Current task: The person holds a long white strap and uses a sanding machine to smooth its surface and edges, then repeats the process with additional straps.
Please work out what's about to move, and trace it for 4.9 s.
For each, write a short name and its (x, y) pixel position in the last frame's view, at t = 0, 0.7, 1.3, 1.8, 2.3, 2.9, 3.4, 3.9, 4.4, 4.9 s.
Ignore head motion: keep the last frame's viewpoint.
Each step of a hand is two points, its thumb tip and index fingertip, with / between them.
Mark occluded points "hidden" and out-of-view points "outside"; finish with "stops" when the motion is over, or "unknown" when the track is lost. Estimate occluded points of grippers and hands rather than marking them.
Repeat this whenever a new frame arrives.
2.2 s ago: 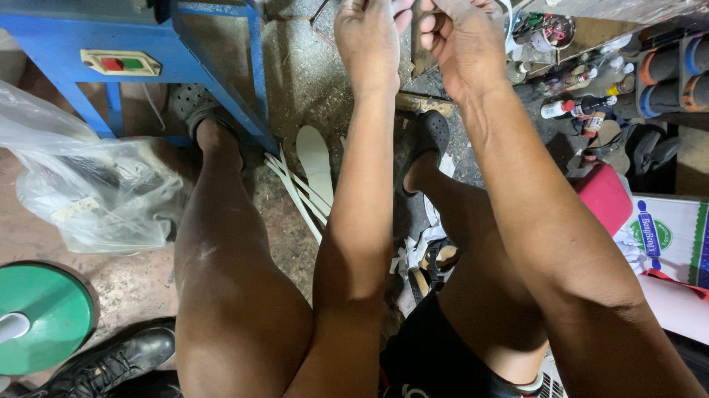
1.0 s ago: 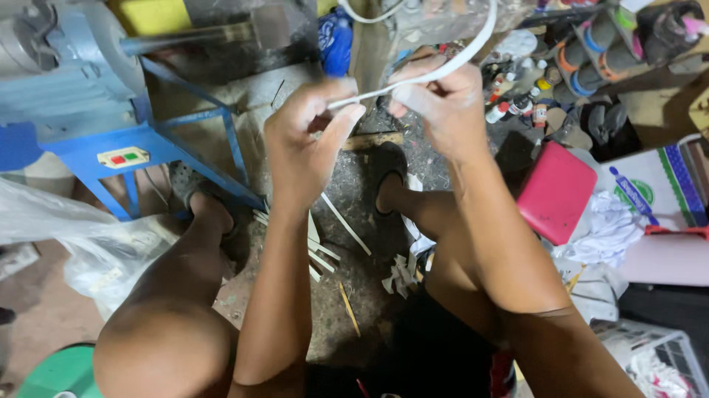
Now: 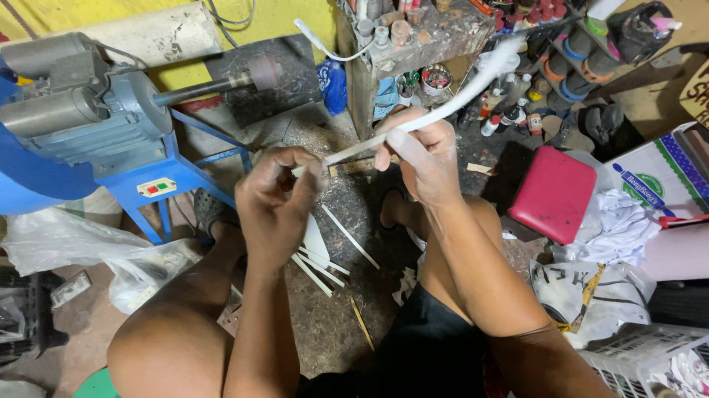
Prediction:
long white strap: (427, 118) (367, 128) (299, 132) (251, 127) (253, 133) (249, 123) (269, 113) (277, 107) (280, 108) (267, 112)
left hand: (315, 169)/(315, 166) (307, 141)/(317, 136) (297, 136)/(305, 134) (256, 124)/(263, 120) (283, 109)/(292, 117) (278, 105)/(286, 109) (284, 104)/(294, 110) (291, 103)/(302, 104) (294, 103)/(304, 105) (280, 107)/(288, 110)
right hand: (394, 135)/(386, 135) (364, 132)/(361, 132) (320, 123)/(316, 131) (316, 94)/(309, 98) (307, 103)/(307, 108) (304, 96)/(303, 101) (313, 96)/(311, 100) (320, 94)/(318, 98) (319, 96)/(318, 99) (310, 96)/(310, 100)

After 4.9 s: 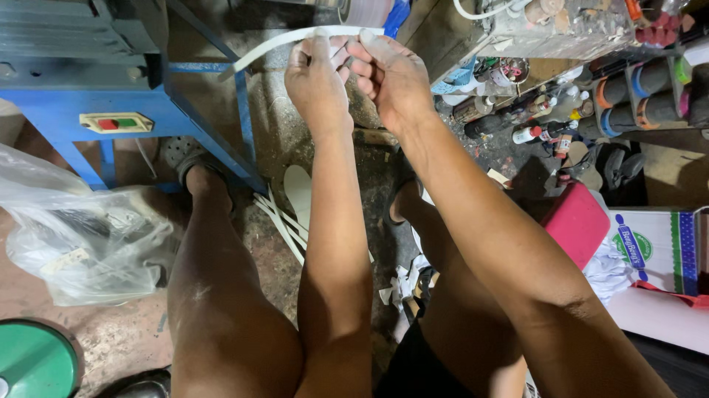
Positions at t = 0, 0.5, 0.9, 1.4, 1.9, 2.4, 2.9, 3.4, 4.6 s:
long white strap: (297, 34) (314, 33) (318, 34) (316, 28) (320, 33) (320, 27) (325, 29) (324, 30) (332, 33)
left hand: (320, 35)/(329, 43) (328, 35)/(341, 40) (338, 42)/(348, 51) (317, 33)/(334, 34) (327, 39)/(342, 44) (316, 31)/(328, 40) (325, 34)/(337, 42) (332, 36)/(341, 41) (333, 36)/(343, 38)

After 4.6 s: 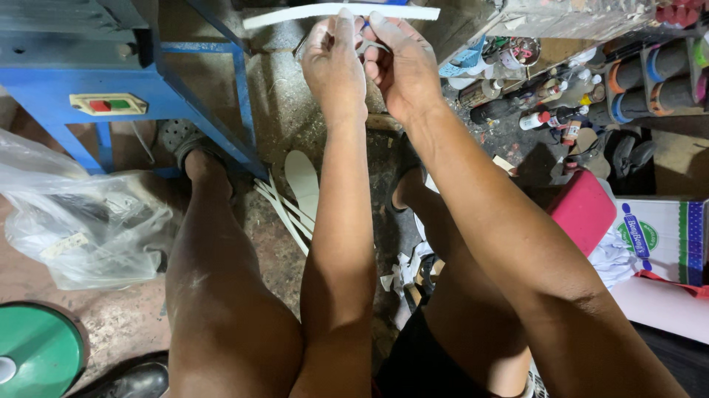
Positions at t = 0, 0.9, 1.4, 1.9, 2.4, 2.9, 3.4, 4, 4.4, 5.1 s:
long white strap: (340, 8) (353, 4) (386, 9) (361, 9) (420, 14) (400, 12) (417, 13) (450, 15) (440, 17) (442, 17)
left hand: (342, 12)/(351, 14) (344, 7)/(352, 15) (332, 6)/(342, 17) (330, 8)/(340, 20) (331, 6)/(340, 22) (344, 11)/(349, 22) (338, 6)/(351, 19) (344, 10)/(353, 24) (332, 3)/(341, 19) (335, 4)/(345, 32)

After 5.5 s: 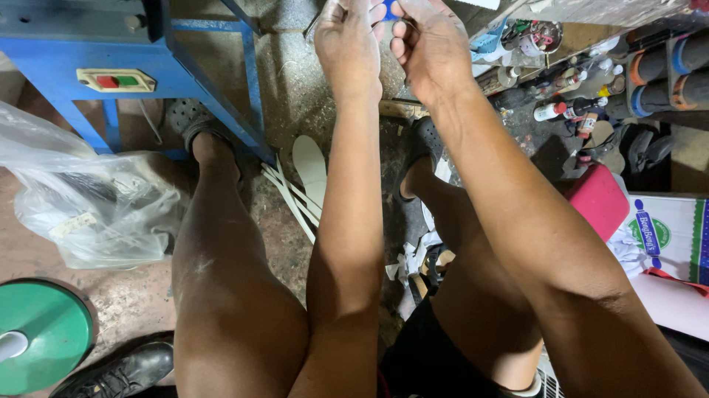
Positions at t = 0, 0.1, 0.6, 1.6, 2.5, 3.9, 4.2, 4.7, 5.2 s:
long white strap: (476, 2) (481, 1) (461, 4) (464, 3) (459, 6) (460, 6) (461, 8) (465, 10) (469, 11)

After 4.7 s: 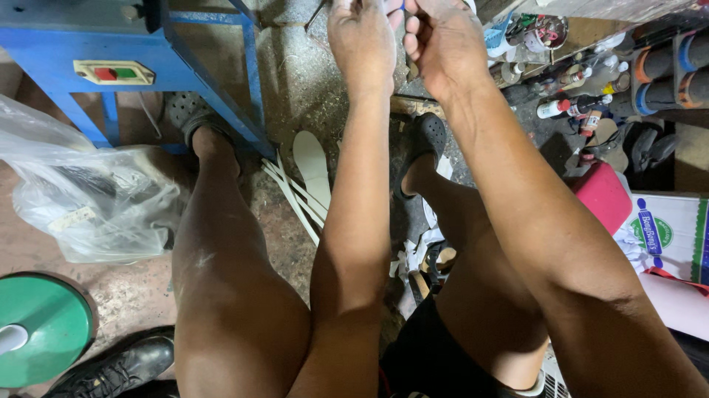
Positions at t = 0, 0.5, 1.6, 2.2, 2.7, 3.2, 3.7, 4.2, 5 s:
long white strap: (470, 4) (474, 5) (477, 5) (488, 7) outside outside outside (415, 74) (454, 176)
left hand: outside outside outside outside (401, 18)/(404, 15) outside/(379, 7) outside (303, 23)/(322, 53) (377, 144)/(376, 143)
right hand: outside outside/(419, 0) outside/(427, 0) (450, 9)/(452, 16) (437, 19)/(433, 17) outside/(413, 5) outside (427, 63)/(419, 78) (367, 209)/(358, 199)

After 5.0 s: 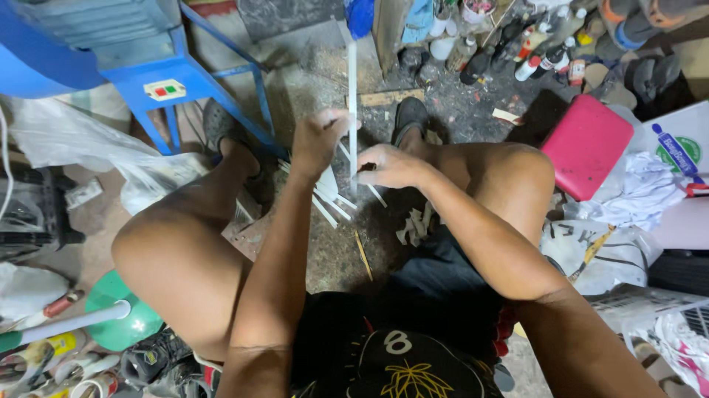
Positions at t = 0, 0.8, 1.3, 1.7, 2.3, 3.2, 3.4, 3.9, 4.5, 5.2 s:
long white strap: (352, 111) (331, 207) (281, 264) (284, 218) (284, 218) hidden hidden hidden hidden hidden
long white strap: (366, 180) (366, 180) (366, 180) (366, 180) (359, 161) (373, 225) (362, 185) (339, 234) (336, 232) (352, 193)
left hand: (348, 120)/(351, 121) (230, 190)/(225, 195) (200, 255)/(208, 246) (187, 280)/(217, 267) (287, 230)/(271, 218) (378, 157)/(373, 144) (383, 155)/(391, 145) (349, 154)/(369, 146) (351, 160)/(374, 154) (363, 160)/(368, 140)
right hand: (359, 182)/(352, 175) (327, 190)/(323, 190) (307, 264)/(306, 272) (374, 215)/(374, 218) (382, 199)/(389, 196) (401, 168)/(402, 174) (408, 201)/(415, 201) (407, 226)/(414, 207) (385, 202)/(393, 201) (398, 207)/(398, 211)

